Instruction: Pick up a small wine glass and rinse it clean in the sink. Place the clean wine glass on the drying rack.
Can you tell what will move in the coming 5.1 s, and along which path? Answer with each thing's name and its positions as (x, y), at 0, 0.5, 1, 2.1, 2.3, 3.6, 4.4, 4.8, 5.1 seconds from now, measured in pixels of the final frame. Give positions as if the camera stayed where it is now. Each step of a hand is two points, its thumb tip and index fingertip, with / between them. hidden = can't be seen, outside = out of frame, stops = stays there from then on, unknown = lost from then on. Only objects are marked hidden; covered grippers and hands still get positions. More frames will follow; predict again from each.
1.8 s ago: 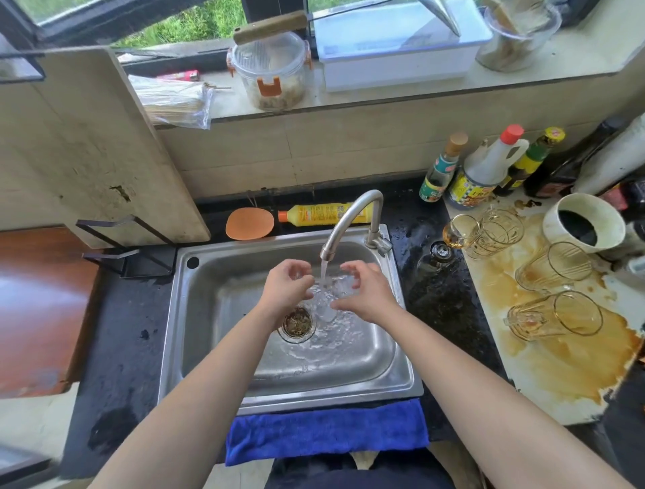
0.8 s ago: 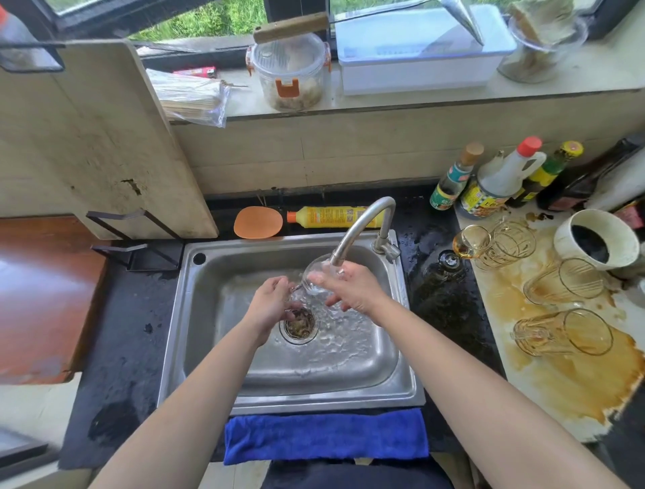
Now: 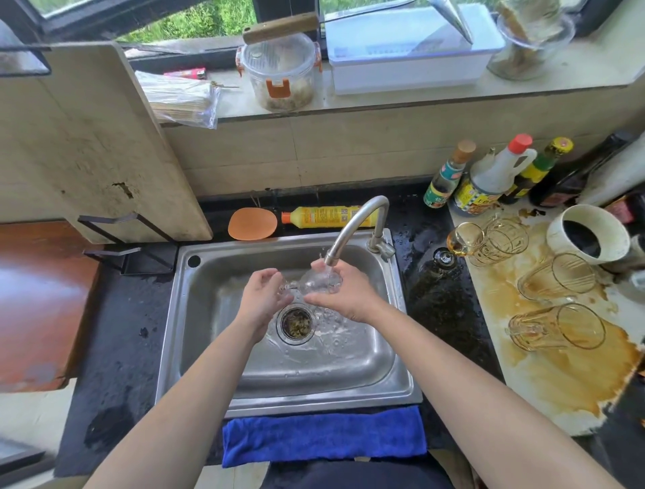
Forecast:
small clear wine glass: (312, 282) (307, 284) (313, 279) (277, 297) (286, 305) hidden hidden hidden hidden
left hand: (279, 275)/(278, 271) (278, 268)/(259, 250) (313, 271)/(314, 268) (290, 291)/(292, 295) (301, 305)/(304, 307) unknown
right hand: (304, 295)/(313, 266) (300, 305)/(315, 273) (313, 306)/(324, 273) (349, 309)/(358, 294) (357, 344)/(382, 304) unknown

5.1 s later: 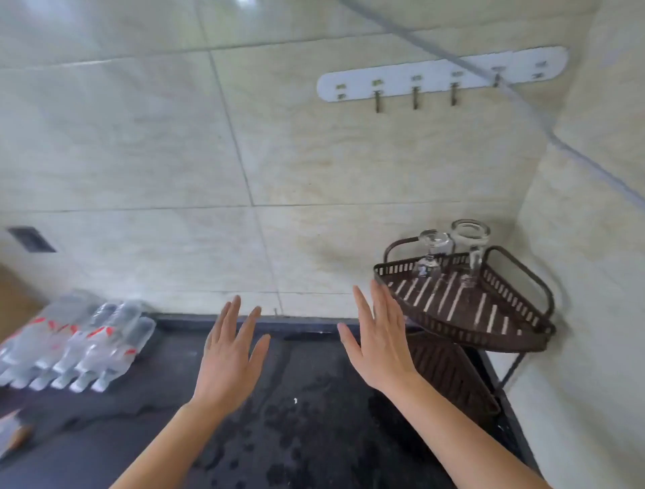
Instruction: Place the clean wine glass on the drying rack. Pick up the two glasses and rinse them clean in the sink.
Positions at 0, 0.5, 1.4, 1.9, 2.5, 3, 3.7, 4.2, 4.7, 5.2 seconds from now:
left hand: (265, 334)/(257, 307) outside outside outside outside unknown
right hand: (341, 322)/(357, 286) outside/(9, 440) outside outside outside unknown

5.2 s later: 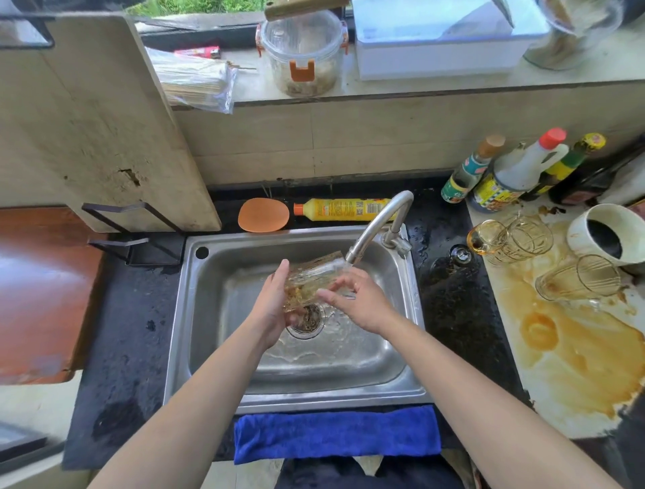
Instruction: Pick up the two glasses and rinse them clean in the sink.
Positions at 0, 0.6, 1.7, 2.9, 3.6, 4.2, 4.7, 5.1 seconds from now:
glass mug with handle: (314, 280) (323, 284) (350, 292) (332, 283) (337, 284) (333, 284) (331, 286) (331, 281)
left hand: (290, 259)/(298, 276) (308, 255)/(303, 265) (370, 284)/(342, 252) (306, 262)/(309, 265) (322, 253)/(321, 265) (315, 265)/(326, 277) (313, 274)/(306, 248) (308, 279)/(311, 279)
right hand: (317, 293)/(327, 297) (339, 259)/(343, 267) (376, 282)/(361, 296) (347, 271)/(337, 278) (363, 266)/(353, 273) (345, 274)/(347, 285) (336, 302)/(345, 302) (352, 298)/(350, 281)

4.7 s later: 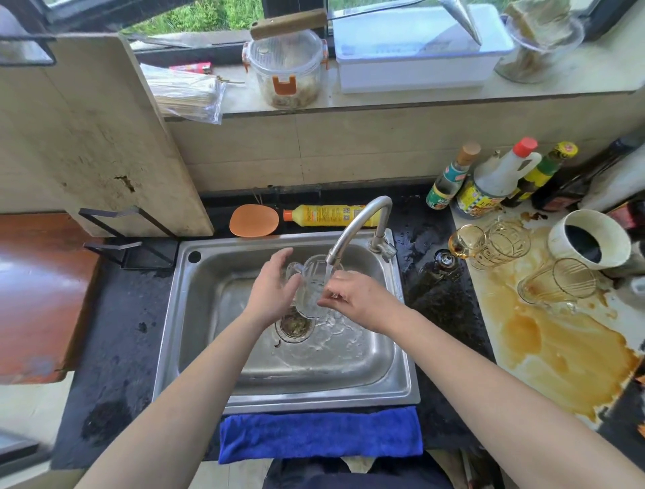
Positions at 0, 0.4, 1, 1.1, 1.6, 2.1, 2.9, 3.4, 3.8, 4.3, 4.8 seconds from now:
glass mug with handle: (314, 287) (314, 282) (322, 285) (321, 284) (324, 288) (320, 290) (306, 292) (313, 291) (327, 290) (337, 290) (304, 294)
left hand: (298, 276)/(292, 252) (293, 281)/(296, 281) (296, 289)/(304, 284) (294, 288)/(304, 281) (293, 275)/(303, 273) (299, 276)/(305, 280) (279, 274)/(302, 285) (299, 281)/(294, 273) (337, 281)/(322, 257) (345, 282)/(325, 261) (299, 291)/(276, 283)
right hand: (318, 303)/(328, 303) (334, 299)/(333, 283) (310, 305)/(329, 268) (309, 305)/(328, 270) (311, 306)/(330, 267) (304, 308)/(326, 271) (304, 306)/(325, 267) (313, 309)/(330, 267) (312, 315)/(336, 275) (346, 320)/(352, 285) (318, 300)/(314, 271)

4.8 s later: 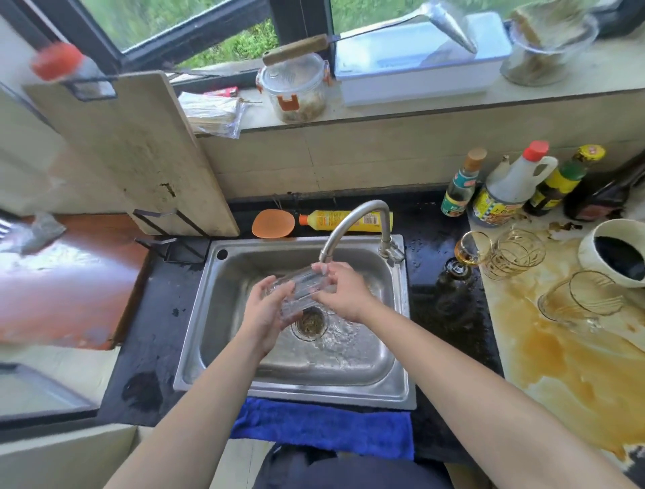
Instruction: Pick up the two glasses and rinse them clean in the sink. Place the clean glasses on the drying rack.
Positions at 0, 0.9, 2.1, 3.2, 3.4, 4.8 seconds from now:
glass mug with handle: (302, 289) (290, 314) hidden hidden hidden hidden
left hand: (295, 286)/(280, 278) (298, 332)/(299, 291) unknown
right hand: (314, 296)/(315, 269) (345, 337)/(378, 314) unknown

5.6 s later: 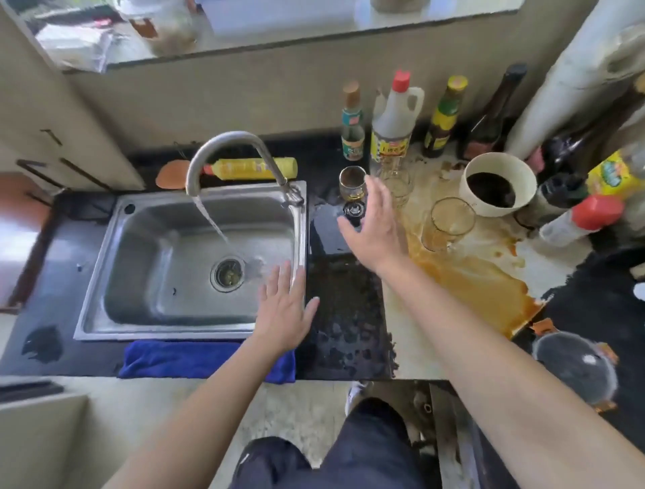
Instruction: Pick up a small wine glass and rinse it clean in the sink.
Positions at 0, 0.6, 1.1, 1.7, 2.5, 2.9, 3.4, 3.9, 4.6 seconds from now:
small clear wine glass: (353, 191) (335, 194) (223, 234) (225, 234) (224, 237) (216, 233) (219, 234) (208, 233) (220, 229)
left hand: (316, 294)/(297, 265) (256, 257)/(241, 235) (186, 255)/(176, 228) (210, 252)/(214, 239) (191, 249)/(195, 252) (191, 245)/(187, 240) (186, 225)/(196, 235) (180, 247)/(181, 249) (187, 228)/(193, 228)
right hand: (341, 216)/(370, 177) (322, 202)/(333, 172) (189, 239)/(219, 215) (188, 235)/(222, 220) (194, 250)/(217, 234) (191, 238)/(199, 235) (191, 233)/(205, 241) (174, 231)/(190, 228) (194, 234)/(201, 226)

